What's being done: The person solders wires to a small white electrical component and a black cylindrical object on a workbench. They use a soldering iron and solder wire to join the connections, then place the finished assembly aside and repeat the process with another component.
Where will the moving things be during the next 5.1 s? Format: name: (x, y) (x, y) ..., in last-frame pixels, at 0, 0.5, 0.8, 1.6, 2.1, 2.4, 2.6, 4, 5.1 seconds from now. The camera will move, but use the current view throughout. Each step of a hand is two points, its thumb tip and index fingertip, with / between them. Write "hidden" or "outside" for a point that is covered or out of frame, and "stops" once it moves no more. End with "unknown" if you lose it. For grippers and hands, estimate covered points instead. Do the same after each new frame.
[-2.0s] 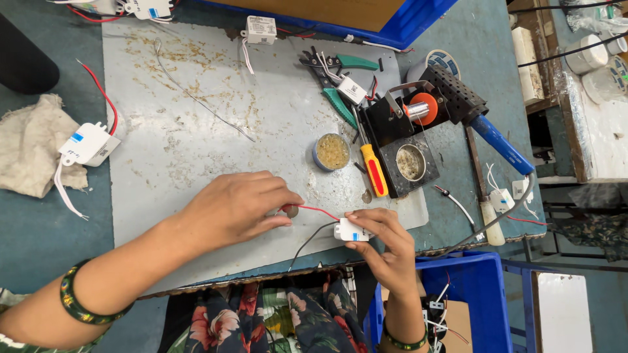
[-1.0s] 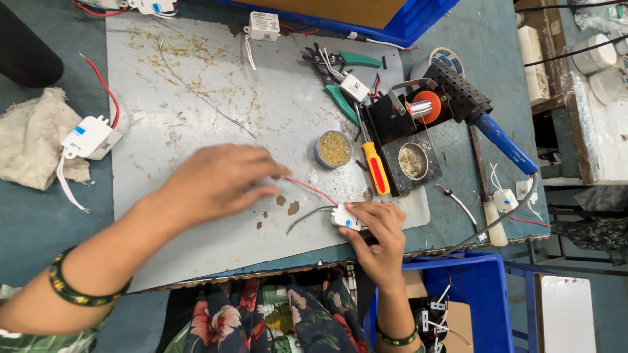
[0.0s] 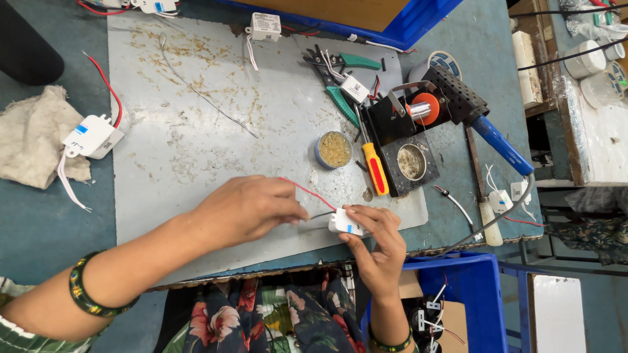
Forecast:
left hand: (294, 223)/(302, 218) (295, 220)/(303, 204) (294, 217)/(300, 207) (267, 180)/(277, 162) (278, 215)/(283, 195) (283, 207)/(280, 196) (287, 207)/(280, 196) (286, 189)/(285, 176) (279, 188)/(276, 182)
right hand: (339, 234)/(349, 213) (349, 230)/(360, 210) (349, 232)/(360, 210) (346, 234)/(353, 214) (335, 235)/(350, 212) (309, 218)/(313, 199) (305, 205)/(300, 200) (309, 192)/(312, 177) (302, 191)/(303, 188)

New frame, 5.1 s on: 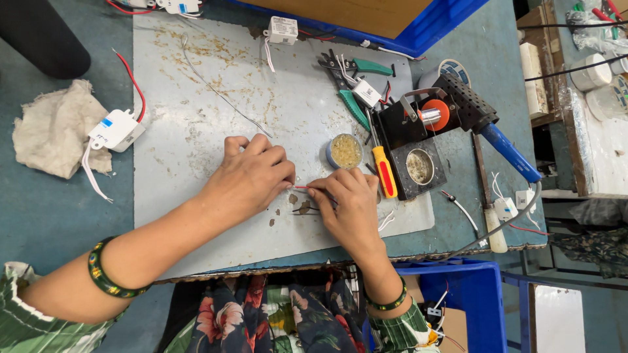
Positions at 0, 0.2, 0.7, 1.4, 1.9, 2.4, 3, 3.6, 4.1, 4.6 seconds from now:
right hand: (311, 191)/(312, 188) (313, 190)/(314, 187) (308, 191)/(311, 188) (336, 232)/(336, 230) (338, 232)/(339, 228) (334, 234)/(347, 222) stops

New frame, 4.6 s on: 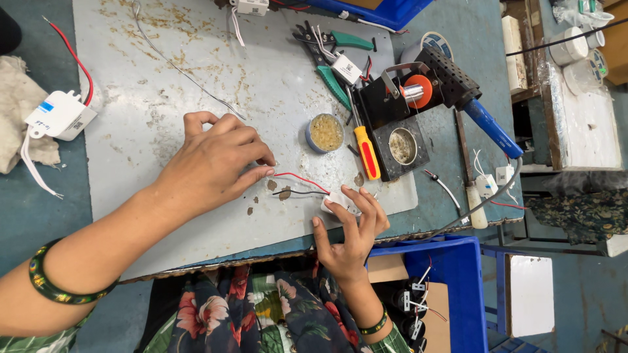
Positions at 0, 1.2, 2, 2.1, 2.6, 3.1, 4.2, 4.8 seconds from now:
left hand: (269, 175)/(267, 166) (272, 180)/(267, 169) (269, 180)/(268, 168) (275, 191)/(272, 173) (277, 199)/(276, 186) (268, 202)/(271, 189) (265, 187)/(273, 184) (270, 209)/(276, 195)
right hand: (317, 219)/(328, 203) (316, 217)/(327, 205) (318, 216)/(330, 204) (318, 216)/(329, 204) (304, 200)/(308, 191) (310, 197)/(297, 190) (321, 209)/(331, 189) (320, 209)/(336, 188)

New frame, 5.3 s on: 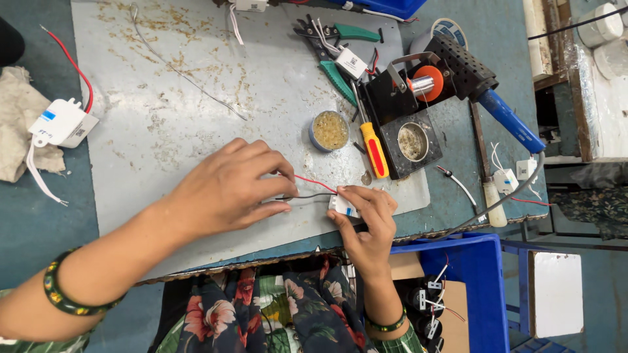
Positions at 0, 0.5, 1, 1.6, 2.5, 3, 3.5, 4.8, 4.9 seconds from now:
white driver module with red and black wires: (343, 206) (330, 210) (329, 209) (337, 203) stops
blue soldering iron: (505, 115) (505, 115) (505, 115) (505, 115) (505, 115) (505, 115) (512, 118) (356, 158) (356, 158)
thin solder wire: (181, 74) (181, 74) (181, 74) (181, 74) (181, 74) (208, 92) (229, 106) (230, 123) (229, 122)
left hand: (285, 213)/(288, 195) (290, 212)/(294, 200) (292, 214)/(292, 206) (278, 185)/(278, 173) (92, 76)/(82, 64) (198, 120)/(200, 104) (219, 112)/(215, 105) (228, 124)/(225, 120) (229, 124)/(225, 119)
right hand: (329, 213)/(342, 192) (316, 221)/(324, 197) (317, 220)/(326, 201) (320, 212)/(331, 189) (346, 209)/(354, 201) (361, 207)/(369, 198) (493, 125)/(523, 118) (378, 162)/(379, 150) (379, 162)/(378, 150)

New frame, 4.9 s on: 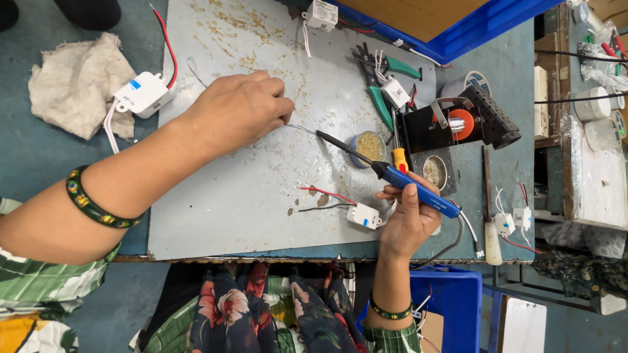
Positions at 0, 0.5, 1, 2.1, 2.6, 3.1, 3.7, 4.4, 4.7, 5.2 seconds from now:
white driver module with red and black wires: (142, 93) (142, 93) (142, 93) (198, 97) (207, 111) (210, 119) (225, 26) (262, 13) stops
blue soldering iron: (397, 178) (398, 180) (398, 179) (450, 230) (446, 226) (449, 228) (459, 229) (461, 246) (464, 242) (455, 240)
black cylindrical housing: (90, 12) (90, 12) (90, 12) (90, 12) (90, 12) (90, 12) (90, 12) outside (124, 28) (182, 106)
left hand: (282, 125)/(279, 120) (282, 125)/(280, 120) (284, 125)/(282, 121) (255, 147)/(258, 136) (267, 154)/(259, 142) (260, 197)/(276, 165) (259, 40)/outside outside (182, 67)/(200, 60) (262, 179)/(279, 169)
right hand: (413, 186)/(412, 174) (414, 185)/(412, 175) (414, 184)/(410, 173) (467, 241)/(459, 223) (461, 237)/(452, 222) (467, 242)/(456, 227) (477, 244)/(459, 233) (474, 256)/(466, 240) (476, 253)/(465, 236) (467, 247)/(455, 230)

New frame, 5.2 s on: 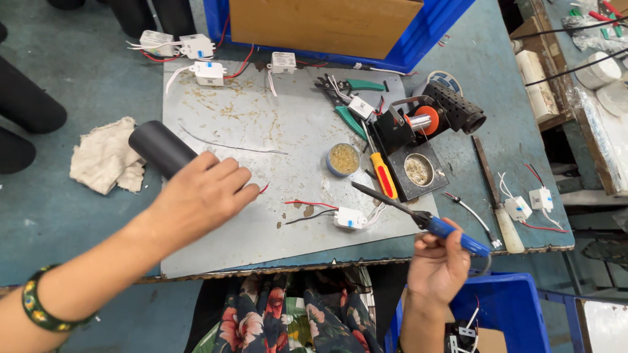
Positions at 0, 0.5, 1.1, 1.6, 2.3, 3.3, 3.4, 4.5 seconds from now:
blue soldering iron: (437, 227) (412, 224) (388, 239) (361, 244) (351, 244) (350, 246) (349, 246) (364, 245)
black cylindrical housing: (165, 150) (203, 149) (208, 152) stops
left hand: (240, 197)/(252, 187) (251, 206)/(261, 202) (255, 207)/(264, 207) stops
right hand: (460, 235)/(447, 220) (436, 230)/(424, 218) (404, 250)/(408, 233) (365, 259)/(378, 240) (350, 257)/(364, 239) (349, 260)/(364, 241) (348, 259)/(361, 241) (367, 261)/(380, 241)

